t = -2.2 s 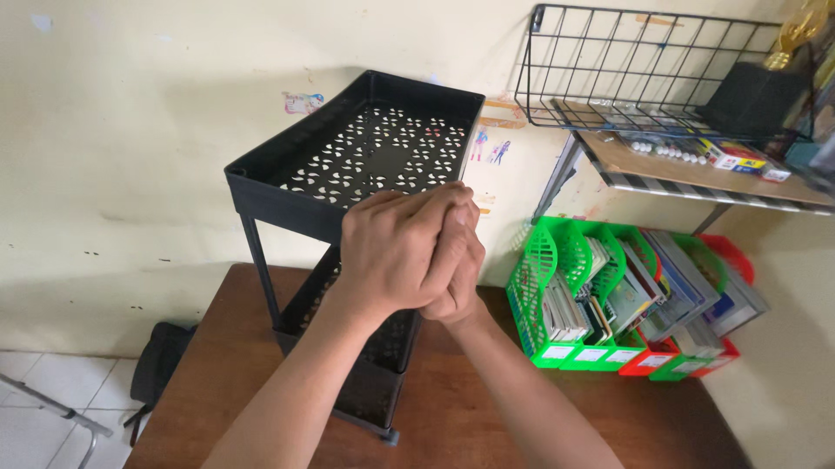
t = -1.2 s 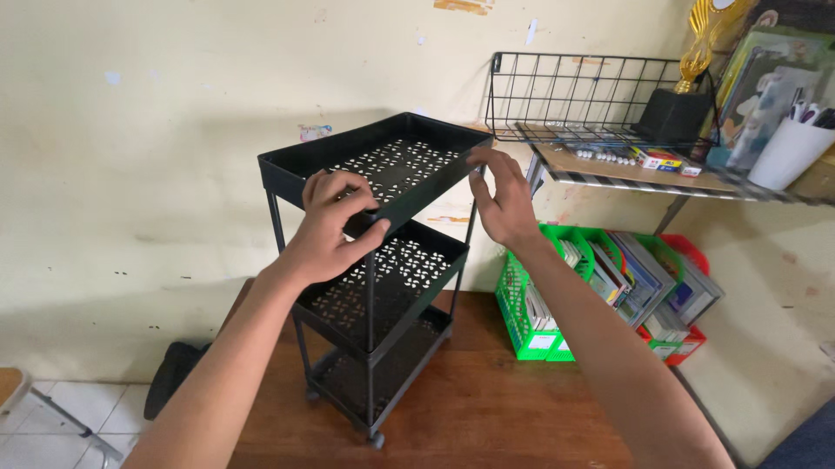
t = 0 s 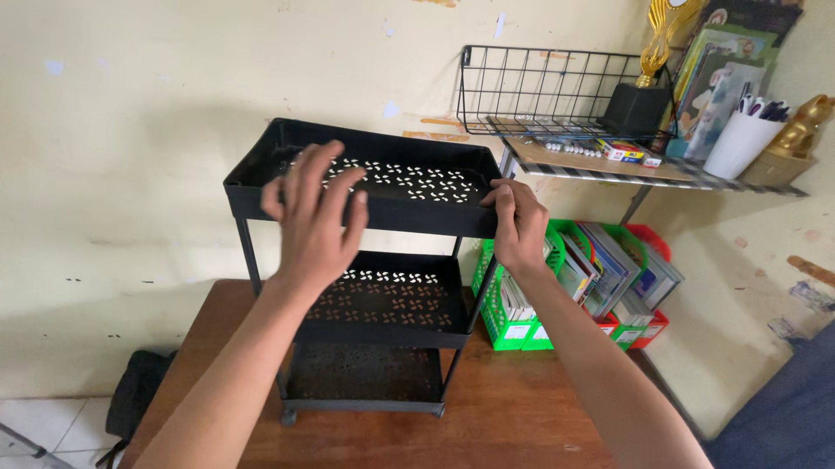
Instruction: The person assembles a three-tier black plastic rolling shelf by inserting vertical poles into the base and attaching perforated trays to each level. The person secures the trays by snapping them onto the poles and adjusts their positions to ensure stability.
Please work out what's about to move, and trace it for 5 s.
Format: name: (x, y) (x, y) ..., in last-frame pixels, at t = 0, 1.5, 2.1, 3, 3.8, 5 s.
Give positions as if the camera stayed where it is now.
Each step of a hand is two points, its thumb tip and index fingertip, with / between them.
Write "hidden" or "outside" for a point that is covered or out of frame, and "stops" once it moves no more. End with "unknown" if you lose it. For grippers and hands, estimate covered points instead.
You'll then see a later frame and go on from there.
black three-tier rolling shelf: (370, 280) (349, 313) (342, 308) (358, 250) (342, 277) (336, 271)
left hand: (360, 195)/(357, 172) (273, 169)/(276, 168) (377, 269)/(374, 222) (316, 208)/(313, 193) (402, 205)/(399, 212) (440, 243)/(419, 209)
right hand: (505, 184)/(491, 193) (492, 178)/(480, 173) (466, 162)/(462, 156) (410, 237)/(406, 224) (418, 217)/(413, 216) (450, 193)/(431, 189)

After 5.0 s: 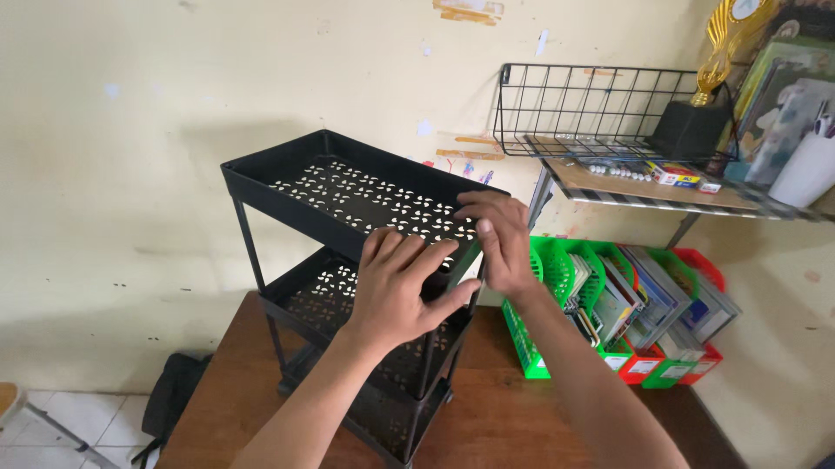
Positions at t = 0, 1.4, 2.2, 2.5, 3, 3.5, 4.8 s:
black three-tier rolling shelf: (359, 300) (384, 307) (392, 296) (395, 301) (376, 296) (372, 293) (387, 304)
left hand: (470, 283)/(450, 244) (385, 246)/(383, 228) (363, 245)/(364, 234) (282, 209)/(283, 201) (281, 199)/(287, 173) (486, 262)/(470, 265) (276, 211)/(272, 220)
right hand: (484, 228)/(465, 221) (468, 279)/(468, 243) (528, 231)/(528, 210) (548, 218)/(529, 213) (502, 250)/(484, 244) (495, 259)/(481, 261) (550, 235)/(531, 241)

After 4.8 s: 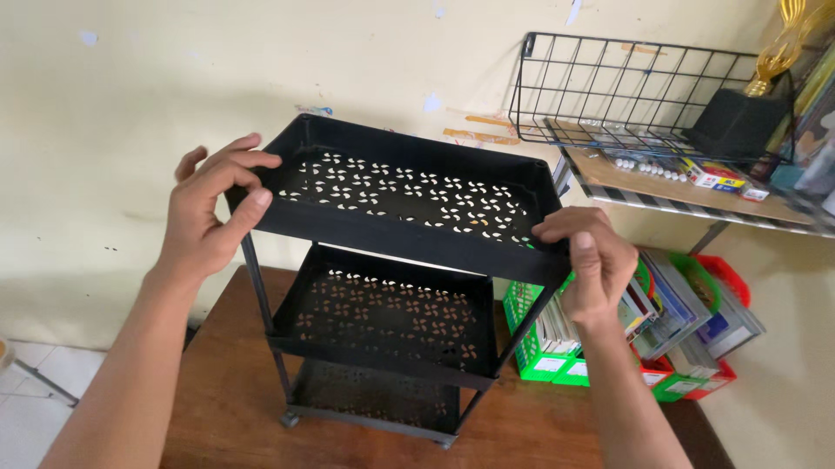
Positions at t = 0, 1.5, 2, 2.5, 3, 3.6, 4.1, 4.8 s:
black three-tier rolling shelf: (385, 297) (372, 304) (400, 312) (397, 317) (382, 320) (374, 283) (382, 281) (391, 266)
left hand: (263, 188)/(259, 197) (532, 326)/(511, 281) (380, 270)/(370, 277) (332, 234)/(321, 262) (297, 231)/(300, 260) (303, 221)/(309, 205) (246, 168)/(258, 187) (238, 158)/(256, 178)
right hand: (575, 233)/(552, 237) (586, 196)/(563, 189) (536, 229)/(524, 247) (517, 267)/(506, 280) (469, 284)/(466, 292) (421, 233)/(424, 201) (545, 215)/(545, 231) (559, 196)/(557, 220)

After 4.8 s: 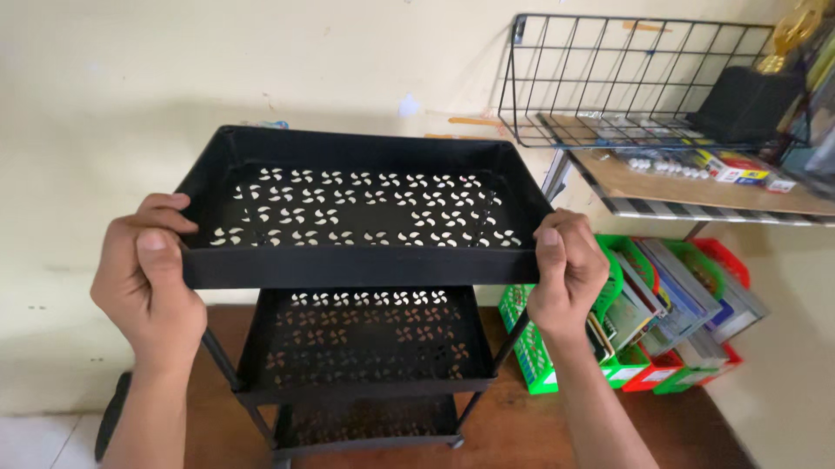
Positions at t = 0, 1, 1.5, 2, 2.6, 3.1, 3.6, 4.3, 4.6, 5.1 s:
black three-tier rolling shelf: (365, 313) (355, 343) (362, 349) (372, 351) (376, 345) stops
left hand: (148, 240)/(181, 254) (287, 264)/(317, 256) (306, 324)/(312, 331) (308, 324)/(312, 348) outside/(270, 420) outside outside outside outside outside
right hand: (546, 236)/(546, 262) (283, 334)/(320, 337) (459, 281)/(457, 297) (469, 274)/(482, 297) (465, 327)/(482, 295) outside outside outside outside outside

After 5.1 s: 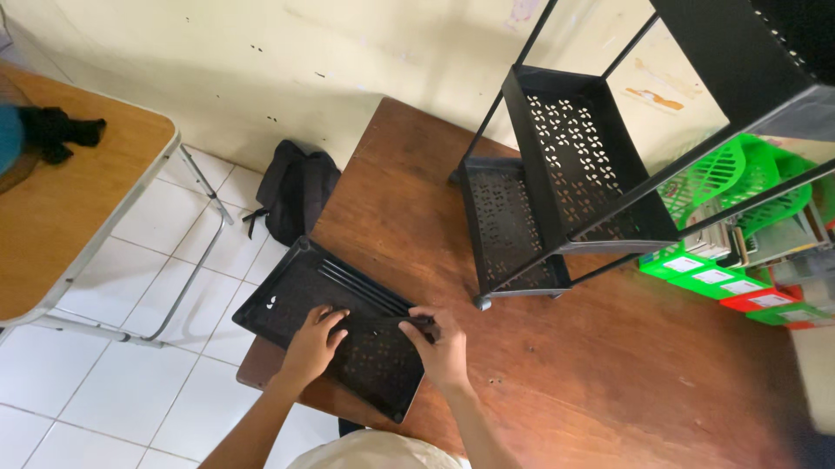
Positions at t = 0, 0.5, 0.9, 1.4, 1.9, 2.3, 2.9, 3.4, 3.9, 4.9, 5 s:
black three-tier rolling shelf: (594, 150) (594, 150) (594, 150) (594, 150) (594, 150) (594, 150) (594, 150) (594, 150) (594, 150) (620, 148) (615, 151)
black plastic pole: (385, 322) (443, 332) (504, 326) (610, 282) (699, 203) (769, 175) outside outside outside outside outside
left hand: (343, 333)/(343, 311) (422, 339)/(418, 311) (492, 355)/(493, 348) (581, 311)/(588, 290) (686, 166)/(700, 147) (662, 155)/(673, 130) (798, 211)/(793, 180) outside outside outside outside
right hand: (405, 326)/(415, 314) (454, 342)/(463, 323) (519, 343)/(525, 327) (597, 312)/(602, 292) (721, 248)/(742, 218) outside outside outside outside outside outside

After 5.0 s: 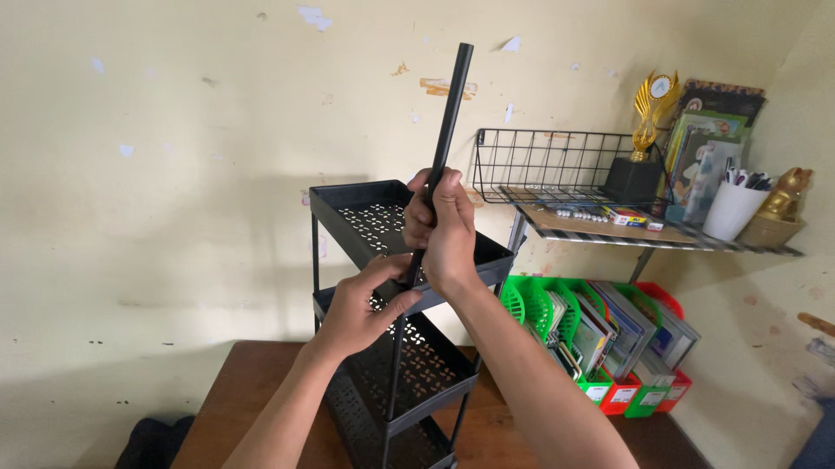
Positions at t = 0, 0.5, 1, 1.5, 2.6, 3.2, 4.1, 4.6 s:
black three-tier rolling shelf: (395, 341) (395, 336) (381, 337) (376, 350) (380, 333) (373, 337) (363, 337) (361, 332)
black plastic pole: (437, 169) (459, 162) (443, 214) (456, 216) (488, 233) (504, 234) (522, 159) (520, 169)
left hand: (419, 300)/(414, 262) (406, 299)/(398, 294) (307, 269)/(306, 284) (303, 263)/(304, 276) (288, 261)/(292, 262) (362, 249)/(365, 247) (498, 281)/(474, 277) (494, 283)/(484, 279)
right hand: (454, 169)/(416, 188) (469, 157)/(451, 200) (449, 251)/(448, 228) (456, 227)/(464, 230) (495, 249)/(507, 248) (494, 250)/(493, 245) (532, 152)/(522, 201) (516, 162)/(516, 207)

